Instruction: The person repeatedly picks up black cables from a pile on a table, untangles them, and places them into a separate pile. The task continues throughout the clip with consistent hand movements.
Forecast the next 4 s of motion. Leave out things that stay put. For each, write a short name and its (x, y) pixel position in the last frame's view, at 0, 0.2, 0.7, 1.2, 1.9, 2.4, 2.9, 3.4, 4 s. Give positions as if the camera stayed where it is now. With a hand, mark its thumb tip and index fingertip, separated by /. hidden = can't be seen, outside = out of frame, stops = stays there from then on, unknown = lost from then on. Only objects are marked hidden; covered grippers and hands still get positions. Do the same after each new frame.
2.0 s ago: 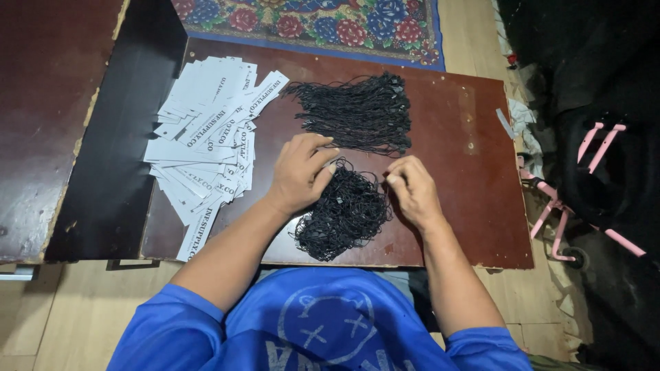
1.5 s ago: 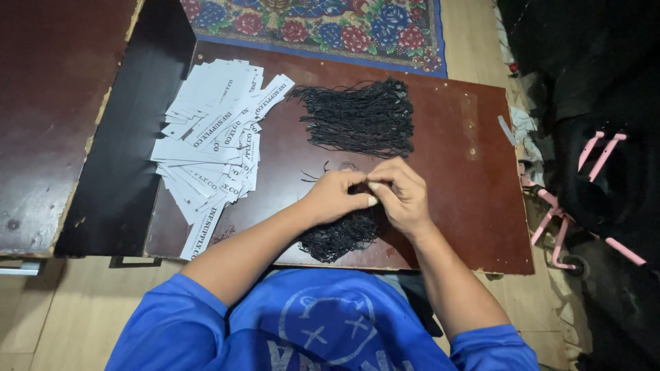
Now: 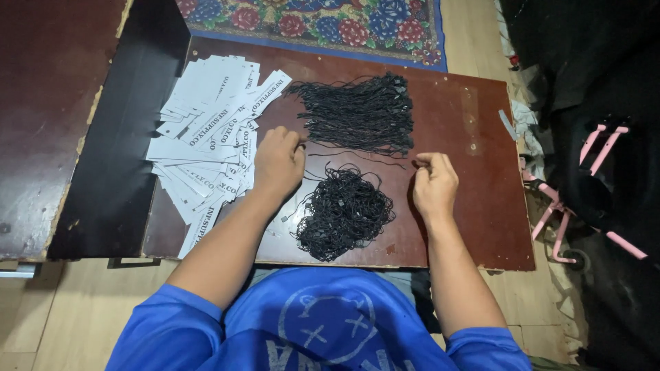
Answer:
left hand: (298, 148)/(298, 149) (307, 158)/(303, 162) (303, 155)/(302, 160) (305, 154)/(309, 148) (345, 204)/(348, 189) (339, 185)/(350, 169) (344, 217)/(360, 189) (329, 167)/(346, 152) (372, 193)/(378, 174)
right hand: (423, 168)/(417, 160) (421, 172)/(410, 169) (416, 172)/(406, 166) (414, 170)/(407, 163) (388, 191)/(385, 185) (367, 207)/(376, 194) (394, 179)/(392, 178) (398, 178)/(390, 170) (403, 167)/(400, 162)

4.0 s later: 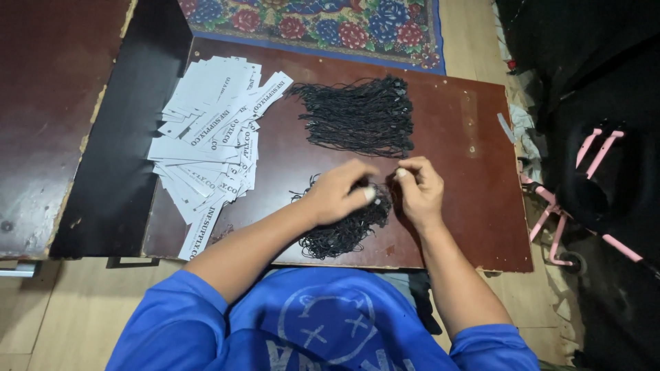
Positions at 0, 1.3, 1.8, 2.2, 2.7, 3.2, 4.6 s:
thin black cord: (385, 178) (357, 158) (358, 158) (358, 158) (358, 153) (359, 155) hidden
left hand: (373, 194)/(378, 175) (305, 149)/(306, 147) (310, 168)/(306, 172) (304, 163)/(304, 163) (312, 163)/(311, 149) (326, 173)/(320, 171) (362, 187)/(362, 185)
right hand: (403, 168)/(401, 164) (412, 167)/(407, 161) (411, 175)/(403, 172) (413, 176)/(405, 171) (411, 174)/(404, 168) (409, 172)/(406, 163) (382, 179)/(381, 178)

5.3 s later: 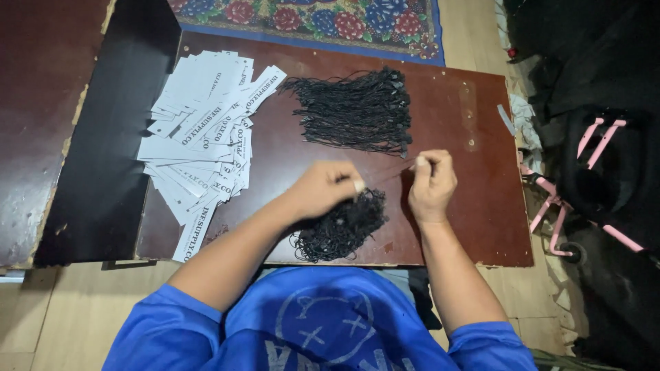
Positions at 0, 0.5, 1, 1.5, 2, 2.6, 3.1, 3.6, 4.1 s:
thin black cord: (388, 173) (358, 161) (363, 152) (354, 172) (348, 170) (354, 162) (355, 153) (358, 162) (360, 153)
left hand: (361, 186)/(362, 189) (317, 155)/(311, 155) (326, 160)/(323, 164) (310, 157)/(304, 155) (293, 151)/(297, 149) (302, 157)/(300, 162) (303, 156)/(300, 162) (308, 163)/(305, 169) (319, 163)/(323, 159)
right hand: (425, 155)/(420, 160) (404, 164)/(406, 163) (405, 164)/(406, 163) (406, 166)/(408, 164) (400, 167)/(390, 162) (408, 173)/(407, 175) (408, 170)/(405, 164) (409, 171)/(411, 168) (411, 169)/(409, 162)

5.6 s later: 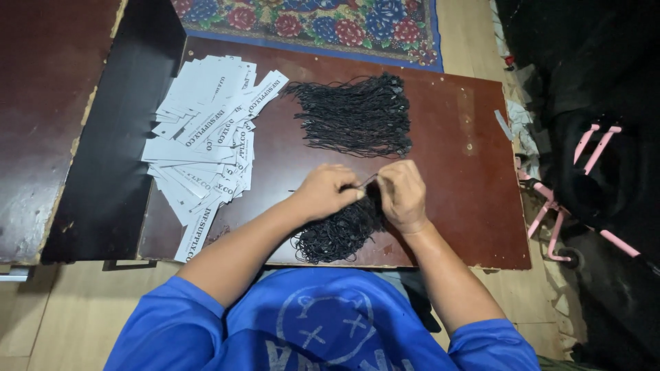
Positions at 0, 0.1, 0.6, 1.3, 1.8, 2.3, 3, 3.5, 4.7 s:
thin black cord: (368, 180) (371, 178) (361, 163) (357, 161) (358, 156) (359, 153) hidden hidden hidden
left hand: (363, 193)/(361, 190) (354, 190)/(353, 187) (314, 152)/(309, 152) (304, 157)/(303, 157) (306, 163)/(306, 166) (330, 167)/(330, 162) (345, 183)/(337, 161) (354, 188)/(353, 170) (366, 209)/(373, 171)
right hand: (377, 176)/(379, 177) (392, 167)/(392, 168) (414, 161)/(413, 159) (413, 167)/(408, 165) (411, 169)/(406, 166) (404, 169)/(400, 160) (399, 168)/(392, 166) (394, 170)/(387, 164) (384, 182)/(387, 179)

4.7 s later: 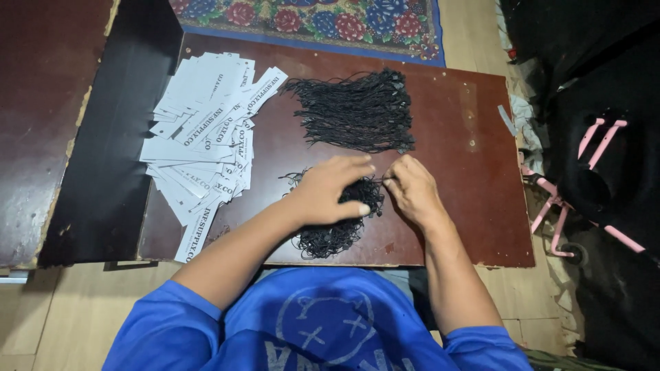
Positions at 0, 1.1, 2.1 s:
thin black cord: (378, 179) (369, 169) (372, 172)
left hand: (368, 208)/(375, 170) (355, 206)/(348, 195) (358, 172)/(364, 177)

